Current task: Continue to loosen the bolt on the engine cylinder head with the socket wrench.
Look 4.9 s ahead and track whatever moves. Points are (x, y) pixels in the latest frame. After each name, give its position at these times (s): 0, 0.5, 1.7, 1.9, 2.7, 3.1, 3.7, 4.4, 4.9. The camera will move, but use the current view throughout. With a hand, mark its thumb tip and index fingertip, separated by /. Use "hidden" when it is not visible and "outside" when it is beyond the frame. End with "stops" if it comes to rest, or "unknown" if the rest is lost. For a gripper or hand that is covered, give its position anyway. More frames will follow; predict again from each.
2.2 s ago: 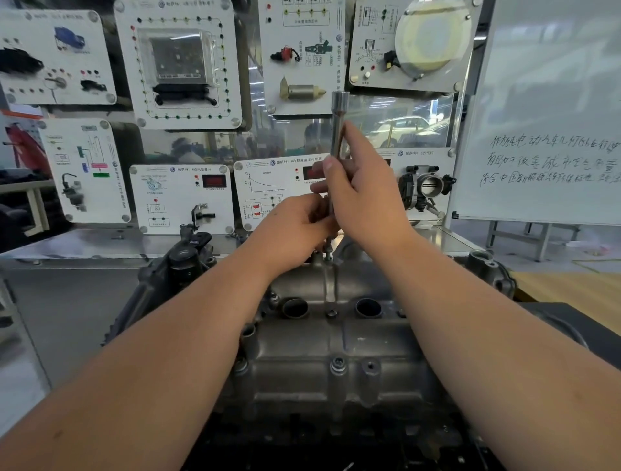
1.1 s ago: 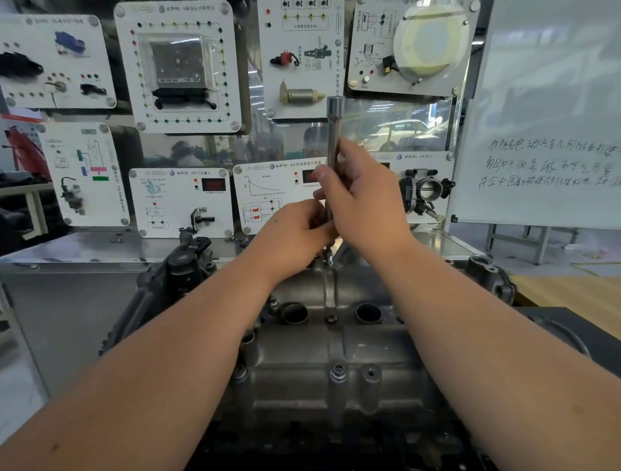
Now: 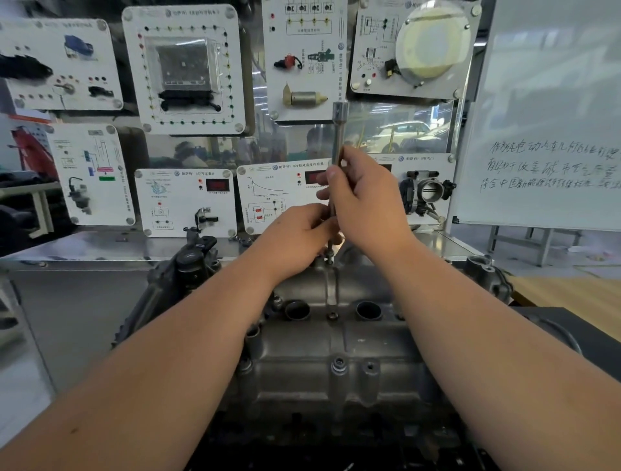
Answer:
right hand: (332, 168)/(326, 166) (317, 169)/(332, 134) (329, 169)/(331, 146) (321, 169)/(331, 145) (325, 175)/(323, 170) (326, 169)/(333, 180) (331, 165)/(330, 173) (325, 165)/(327, 164) (332, 163)/(329, 164)

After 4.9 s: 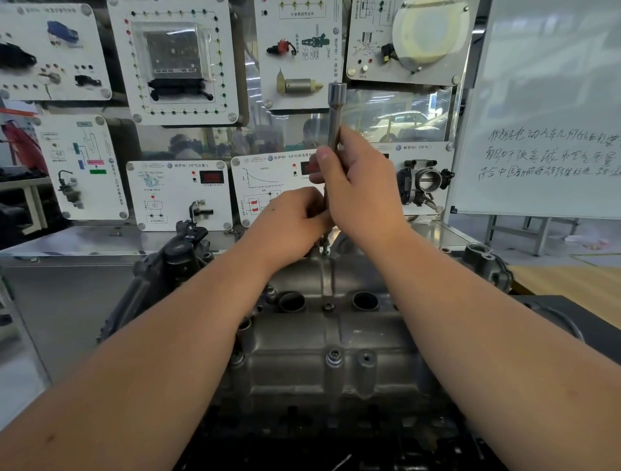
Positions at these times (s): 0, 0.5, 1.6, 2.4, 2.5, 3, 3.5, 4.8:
right hand: (326, 148)/(323, 150) (327, 147)/(319, 146) (319, 144)/(328, 111) (327, 144)/(319, 136) (318, 144)/(325, 119) (320, 144)/(327, 115) (322, 145)/(327, 125) (321, 146)/(332, 117)

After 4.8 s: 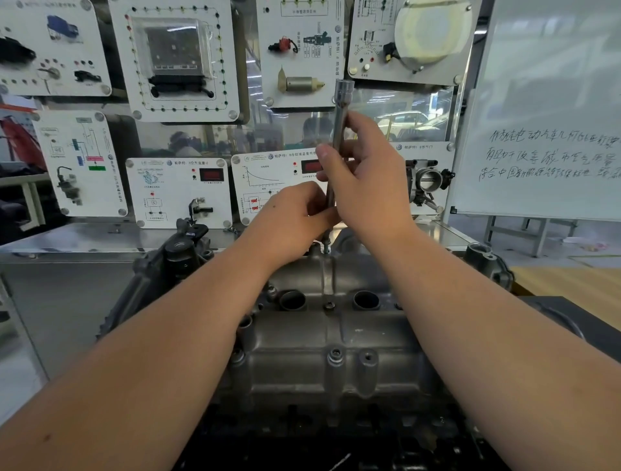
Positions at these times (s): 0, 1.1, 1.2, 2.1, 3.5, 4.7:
steel socket wrench extension bar: (335, 161) (335, 161) (335, 160) (330, 160) (319, 150) (280, 162)
long dark bolt: (326, 248) (326, 248) (326, 247) (326, 247) (326, 245) (325, 196)
left hand: (338, 206)/(324, 212) (335, 203)/(334, 215) (337, 205)/(329, 213) (339, 207)/(328, 216) (331, 187)/(329, 218) (306, 178)/(299, 214)
right hand: (323, 144)/(334, 114) (328, 143)/(341, 106) (324, 145)/(335, 113) (323, 151)/(322, 151) (341, 136)/(322, 137) (332, 164)/(335, 161)

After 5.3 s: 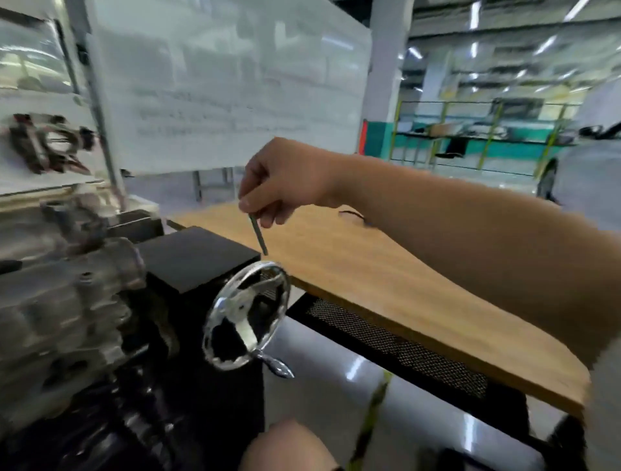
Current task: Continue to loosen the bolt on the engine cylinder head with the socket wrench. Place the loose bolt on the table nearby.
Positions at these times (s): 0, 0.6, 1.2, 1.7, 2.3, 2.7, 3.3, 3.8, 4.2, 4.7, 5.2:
long dark bolt: (257, 230) (451, 303) (580, 352) hidden hidden hidden hidden hidden hidden hidden hidden

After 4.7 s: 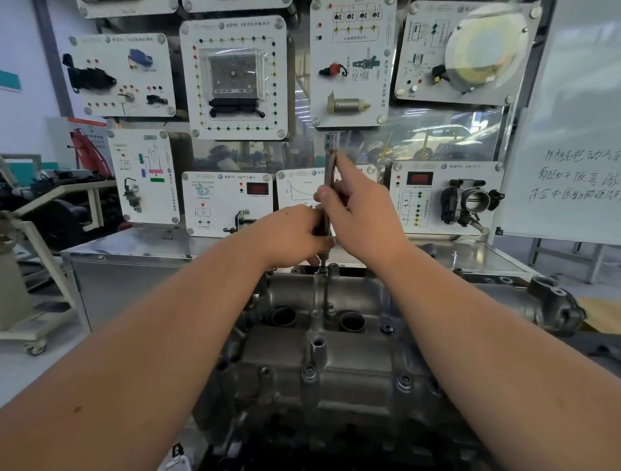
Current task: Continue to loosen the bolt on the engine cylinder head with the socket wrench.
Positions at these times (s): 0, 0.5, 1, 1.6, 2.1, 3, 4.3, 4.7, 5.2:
right hand: (322, 187)/(325, 155) (319, 188)/(322, 156) (316, 189)/(322, 164) (323, 186)/(325, 163) (322, 188)/(325, 164) (318, 186)/(322, 175) (317, 184)/(330, 155) (315, 188)/(326, 154) (317, 190)/(325, 190)

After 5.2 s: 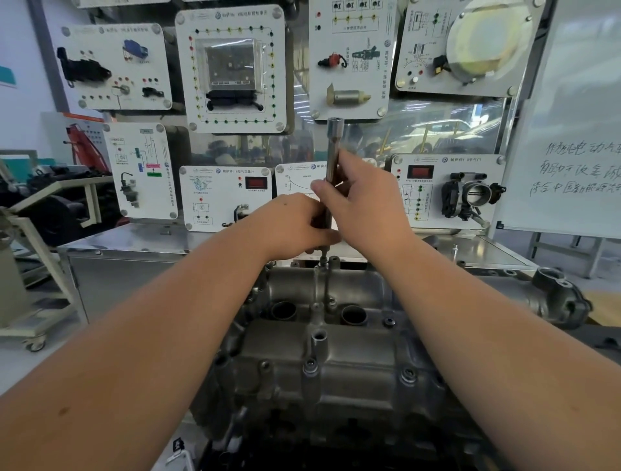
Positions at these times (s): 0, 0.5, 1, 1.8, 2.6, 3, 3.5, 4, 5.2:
right hand: (318, 181)/(326, 180) (320, 180)/(325, 183) (320, 179)/(323, 161) (322, 177)/(323, 150) (316, 180)/(326, 142) (314, 182)/(326, 137) (318, 179)/(322, 146) (322, 177)/(322, 162) (316, 178)/(323, 145)

